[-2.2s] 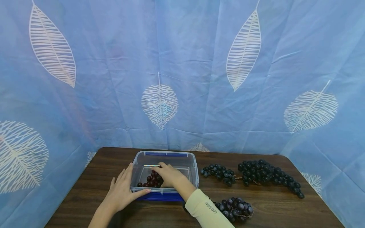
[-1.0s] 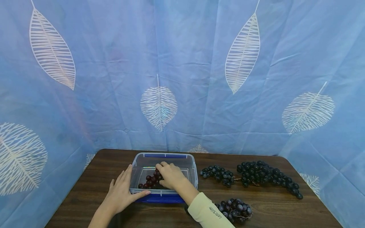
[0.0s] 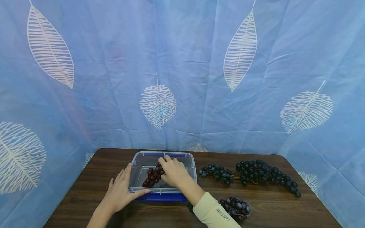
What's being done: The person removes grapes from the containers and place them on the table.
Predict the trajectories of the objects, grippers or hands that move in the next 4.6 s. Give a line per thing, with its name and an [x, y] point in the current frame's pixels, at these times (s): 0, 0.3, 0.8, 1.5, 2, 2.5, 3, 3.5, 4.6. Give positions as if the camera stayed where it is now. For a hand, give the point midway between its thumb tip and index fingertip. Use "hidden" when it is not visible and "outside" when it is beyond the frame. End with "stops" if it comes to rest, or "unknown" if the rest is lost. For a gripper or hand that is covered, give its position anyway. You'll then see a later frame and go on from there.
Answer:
bunch of red grapes: [156, 174] [157, 173] [158, 173] [160, 174] [163, 176] [166, 180] [171, 185] [175, 193] [188, 211]
right hand: [164, 169] [164, 168] [165, 168] [167, 169] [170, 172] [174, 176] [178, 181] [182, 189] [196, 206]

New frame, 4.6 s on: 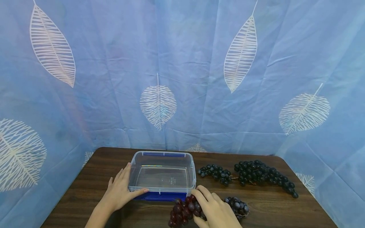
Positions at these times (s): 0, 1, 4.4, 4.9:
bunch of red grapes: [188, 210] [209, 219] hidden hidden
right hand: [195, 205] [215, 217] unknown

